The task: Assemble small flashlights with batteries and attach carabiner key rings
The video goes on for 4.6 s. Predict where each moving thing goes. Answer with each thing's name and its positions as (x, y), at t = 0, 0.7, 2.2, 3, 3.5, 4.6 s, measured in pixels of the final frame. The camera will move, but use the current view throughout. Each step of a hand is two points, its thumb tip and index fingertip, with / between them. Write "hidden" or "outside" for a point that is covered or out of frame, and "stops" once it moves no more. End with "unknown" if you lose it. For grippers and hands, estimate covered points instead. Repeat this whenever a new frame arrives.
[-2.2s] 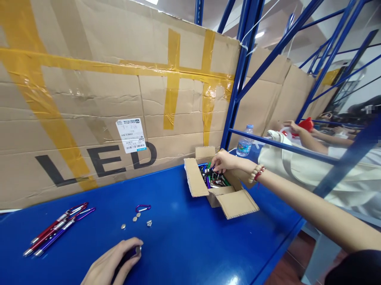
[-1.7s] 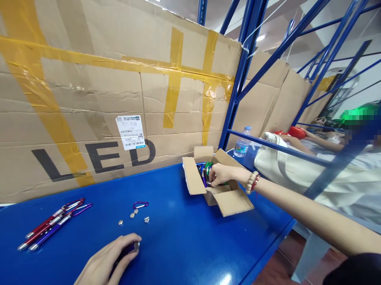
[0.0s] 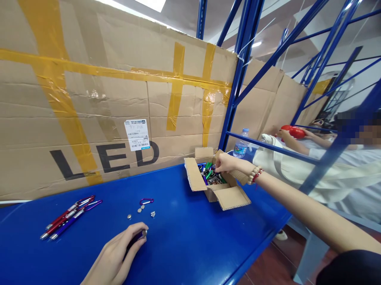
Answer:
purple mini flashlight: (138, 236) (138, 237) (109, 234) (112, 240) (119, 244) (130, 261)
silver flashlight end cap: hidden hidden hidden hidden (127, 228) (134, 257)
left hand: (142, 238)/(147, 228) (142, 238)/(148, 231) (115, 230)/(118, 225) (117, 240)/(122, 232) (122, 244)/(129, 245) (131, 262)/(139, 258)
right hand: (217, 171)/(217, 173) (211, 181)/(214, 181) (157, 204)/(159, 203) (191, 194)/(194, 195) (127, 227)/(131, 226) (129, 269)/(140, 261)

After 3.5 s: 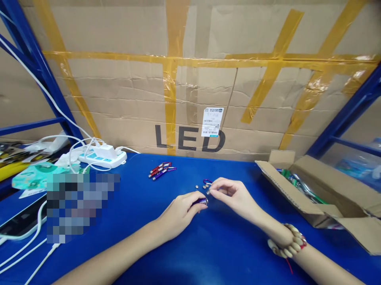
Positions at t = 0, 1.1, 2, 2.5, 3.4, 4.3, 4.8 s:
purple mini flashlight: (200, 201) (207, 216) (204, 213) (204, 216) (204, 213) (205, 215) (207, 214)
silver flashlight end cap: (208, 192) (213, 217) (214, 214) (214, 217) (214, 214) stops
left hand: (203, 202)/(207, 206) (210, 218)/(212, 220) (208, 215)/(212, 219) (209, 219)/(205, 221) (210, 217)/(212, 217) (206, 217)/(211, 221) (207, 214)/(209, 223)
right hand: (210, 192)/(210, 192) (213, 222)/(216, 223) (221, 209)/(218, 214) (219, 214)/(219, 214) (217, 217)/(216, 215) (213, 217)/(216, 216) (210, 217)/(216, 224)

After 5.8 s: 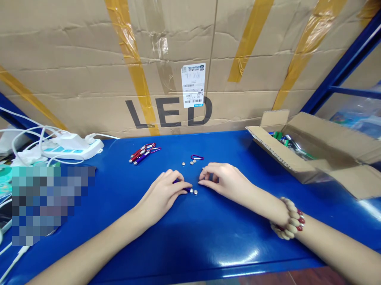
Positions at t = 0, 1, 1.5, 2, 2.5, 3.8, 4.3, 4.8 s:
purple mini flashlight: (185, 188) (171, 171) stops
green mini flashlight: hidden hidden (214, 170) (175, 179) (182, 185) (185, 186) (177, 174) (178, 176)
left hand: (186, 189)/(193, 187) (178, 173)/(179, 169) (197, 200)/(201, 193) (184, 178)/(187, 178) (189, 185)/(191, 185) (194, 190)/(193, 184) (182, 180)/(181, 172) unknown

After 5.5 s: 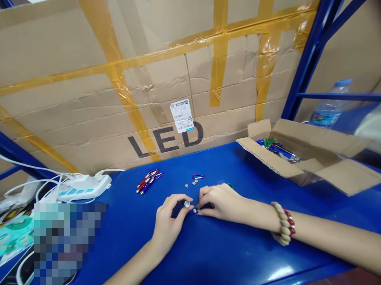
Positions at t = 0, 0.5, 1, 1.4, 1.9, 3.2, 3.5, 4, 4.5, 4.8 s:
green mini flashlight: (184, 204) (187, 207) (186, 209) (187, 211) (188, 211) (193, 212) (191, 211) (188, 209) (185, 206) (186, 205)
silver button battery: (195, 211) (196, 201) (194, 204) hidden hidden hidden hidden hidden hidden hidden
left hand: (190, 203)/(191, 202) (195, 207)/(193, 203) (195, 208)/(195, 204) (197, 209)/(196, 206) (196, 211)/(197, 208) (199, 213)/(201, 211) (197, 212)/(201, 210) (192, 208)/(195, 206) stops
right hand: (200, 215)/(199, 210) (199, 204)/(199, 202) (200, 205)/(196, 202) (201, 210)/(193, 204) (201, 210)/(194, 205) (203, 207)/(198, 204) (204, 209)/(199, 207) (200, 211)/(195, 205) (196, 217)/(195, 214) (199, 210)/(199, 208)

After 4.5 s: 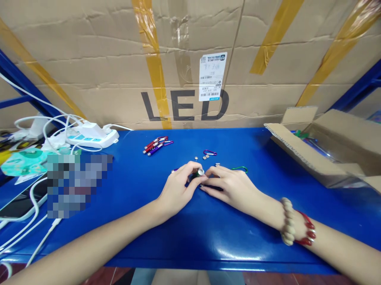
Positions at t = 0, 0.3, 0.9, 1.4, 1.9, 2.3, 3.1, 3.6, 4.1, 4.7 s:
green mini flashlight: (196, 174) (197, 173) (199, 177) (197, 178) (207, 183) (208, 190) (205, 181) (208, 185) (206, 189) (197, 173)
silver flashlight end cap: hidden hidden hidden hidden (213, 182) (214, 190) (212, 180) (214, 185) (211, 189) (224, 171)
silver button battery: (201, 187) (206, 181) (208, 174) hidden hidden hidden hidden hidden hidden hidden
left hand: (202, 174)/(202, 175) (203, 175)/(204, 175) (205, 178)/(210, 177) (207, 178)/(209, 178) (208, 184)/(215, 183) (207, 189)/(212, 189) (205, 182)/(213, 179) (208, 186)/(215, 188) (204, 187)/(206, 194) (201, 174)/(205, 170)
right hand: (204, 187)/(202, 185) (209, 181)/(209, 180) (217, 175)/(212, 174) (221, 171)/(219, 171) (213, 182)/(216, 183) (209, 193)/(216, 193) (210, 185)/(213, 178) (220, 183)/(217, 186) (207, 192)/(213, 193) (225, 172)/(230, 170)

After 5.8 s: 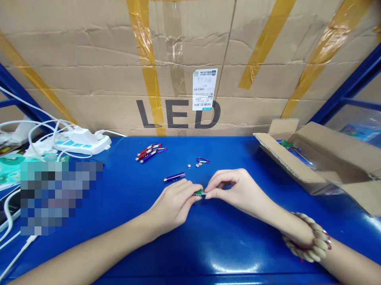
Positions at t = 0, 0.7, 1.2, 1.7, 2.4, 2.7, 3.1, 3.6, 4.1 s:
left hand: (198, 194)/(204, 194) (196, 190)/(204, 187) (197, 195)/(205, 197) (197, 197)/(199, 199) (199, 199)/(199, 202) (198, 201)/(200, 205) (196, 198)/(196, 205) (197, 196)/(205, 196) (196, 195)/(203, 194)
right hand: (202, 192)/(206, 194) (198, 193)/(207, 196) (208, 194)/(205, 196) (209, 195)/(205, 196) (207, 197)/(207, 199) (204, 201)/(207, 204) (197, 200)/(204, 202) (197, 198)/(206, 204) (197, 195)/(205, 198)

